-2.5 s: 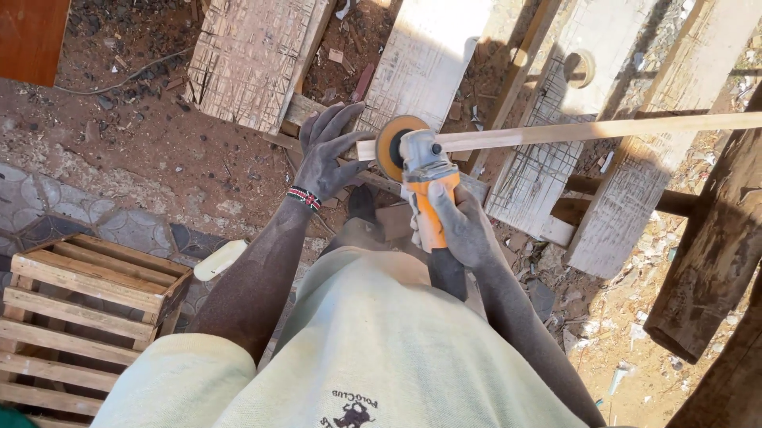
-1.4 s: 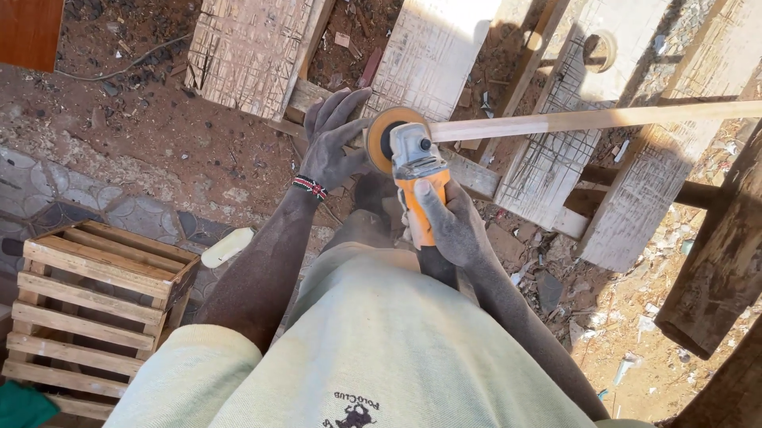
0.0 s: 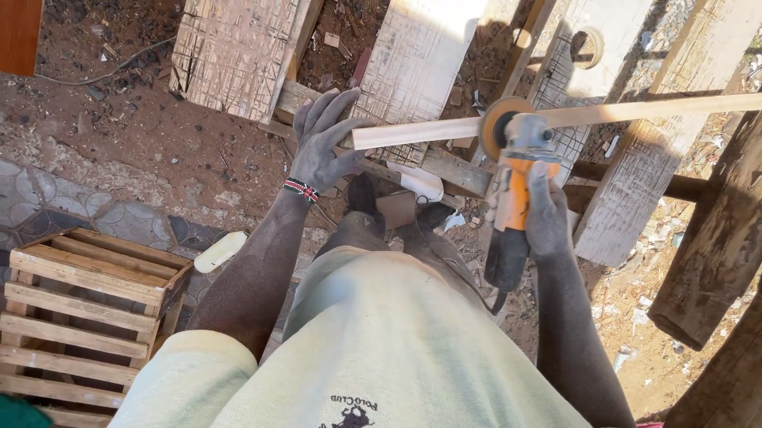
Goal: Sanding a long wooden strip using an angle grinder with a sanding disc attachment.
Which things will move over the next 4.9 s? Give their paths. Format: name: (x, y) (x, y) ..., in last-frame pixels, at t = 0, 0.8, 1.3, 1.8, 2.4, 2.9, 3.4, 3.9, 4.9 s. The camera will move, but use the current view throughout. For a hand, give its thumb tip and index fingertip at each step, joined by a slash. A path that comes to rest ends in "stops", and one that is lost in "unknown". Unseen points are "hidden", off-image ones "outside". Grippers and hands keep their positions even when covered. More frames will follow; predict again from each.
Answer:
orange angle grinder with sanding disc: (517, 190) (433, 186) (613, 168) (446, 185) (539, 190) (630, 162) (495, 186) (509, 177) (610, 265)
long thin wooden strip: (557, 117) (572, 117) (574, 117) (562, 116) (585, 118) (596, 114) (614, 113) (642, 111) (633, 107)
left hand: (375, 153)/(373, 124) (372, 150)/(371, 123) (367, 150)/(373, 125) (374, 149)/(370, 123) (371, 150)/(370, 122) (372, 150)/(372, 124) (372, 149)/(369, 122) (364, 145)/(370, 121) (514, 129)/(510, 101)
right hand: (526, 155)/(498, 180) (425, 175)/(420, 191) (655, 136)/(597, 150) (437, 162)/(428, 185) (550, 153)/(515, 180) (681, 134)/(624, 146) (489, 157)/(471, 180) (515, 152)/(498, 156) (642, 252)/(596, 234)

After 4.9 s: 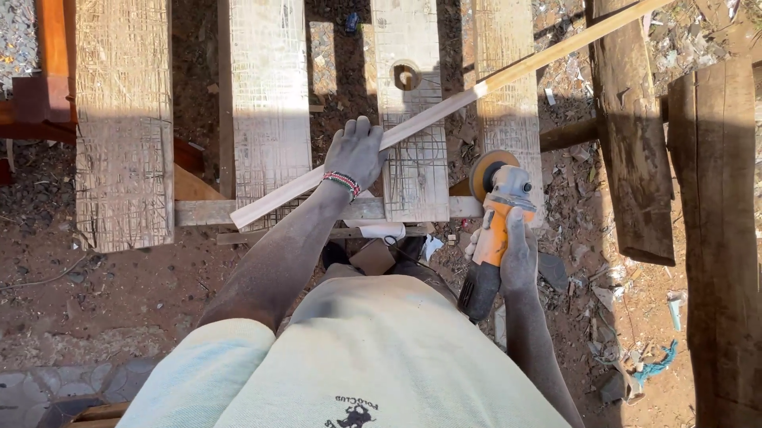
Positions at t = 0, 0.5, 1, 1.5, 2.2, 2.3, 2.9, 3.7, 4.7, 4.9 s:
orange angle grinder with sanding disc: (498, 228) (477, 212) (501, 136) (469, 156) (354, 212) (386, 196) (501, 134) (316, 220) (311, 249) (340, 234)
long thin wooden strip: (464, 99) (414, 131) (386, 145) (379, 148) (370, 151) (369, 153) (373, 152) (363, 155) (360, 159) (355, 161)
left hand: (388, 156)/(375, 136) (292, 211)/(283, 200) (230, 245)/(212, 231) (234, 241)/(220, 237) (234, 240)/(216, 238) (234, 240)/(216, 237) (242, 240)/(204, 252) (230, 243)/(219, 239) stops
right hand: (509, 206)/(478, 208) (470, 194)/(466, 194) (502, 106)/(488, 123) (461, 131)/(455, 147) (338, 211)/(346, 212) (371, 190)/(378, 195) (492, 103)/(488, 123) (288, 221)/(307, 221) (293, 257)/(306, 245) (320, 244)/(333, 238)

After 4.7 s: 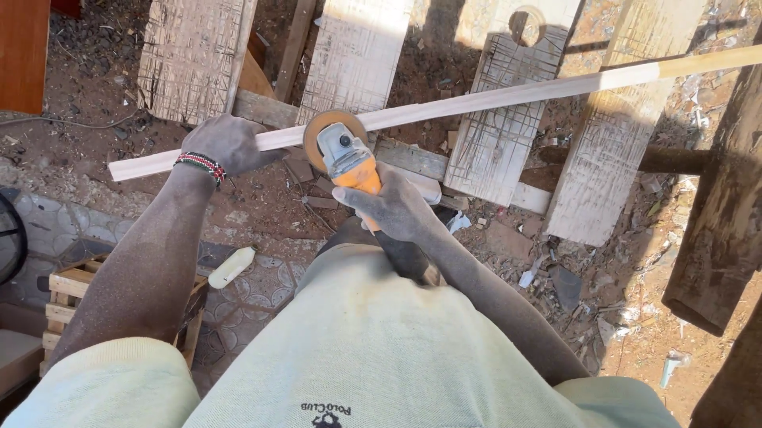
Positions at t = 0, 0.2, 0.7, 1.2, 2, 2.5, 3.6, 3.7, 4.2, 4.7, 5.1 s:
orange angle grinder with sanding disc: (360, 188) (394, 183) (581, 139) (426, 162) (621, 127) (440, 161) (566, 234) (568, 230) (568, 208) (654, 152) (721, 120)
long thin wooden strip: (436, 108) (430, 109) (434, 108) (440, 106) (451, 107) (458, 103) (431, 117) (419, 123) (430, 118) (496, 102) (518, 100)
left hand: (275, 156)/(264, 145) (277, 156)/(265, 146) (284, 153)/(259, 149) (278, 156)/(267, 142) (275, 152)/(249, 154) (263, 151)/(250, 148) (368, 146)/(365, 124) (330, 157)/(329, 133) (321, 165)/(319, 114) (387, 144)/(364, 118) (387, 145)/(362, 126)
right hand: (340, 190)/(355, 182) (372, 187)/(384, 184) (591, 115)/(569, 131) (409, 155)/(415, 161) (633, 98)/(613, 111) (424, 152)/(427, 165) (585, 217)/(565, 214) (590, 216)/(561, 215) (568, 188)/(551, 191) (669, 114)/(641, 135) outside/(685, 106)

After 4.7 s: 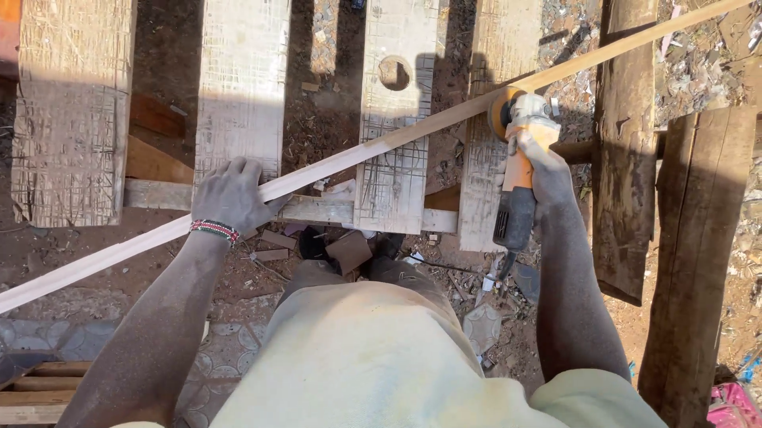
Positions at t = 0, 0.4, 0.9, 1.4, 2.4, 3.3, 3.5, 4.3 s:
orange angle grinder with sanding disc: (520, 164) (552, 134) (403, 194) (544, 128) (433, 178) (395, 201) (450, 188) (400, 197)
long thin wooden strip: (379, 145) (400, 138) (400, 136) (396, 138) (362, 152) (337, 161) (338, 162) (308, 174)
right hand: (519, 132)/(508, 151) (555, 81)/(528, 123) (387, 169)/(388, 189) (555, 85)/(531, 117) (426, 150)/(420, 175) (377, 182)/(388, 204) (440, 155)/(430, 183) (384, 175)/(393, 188)

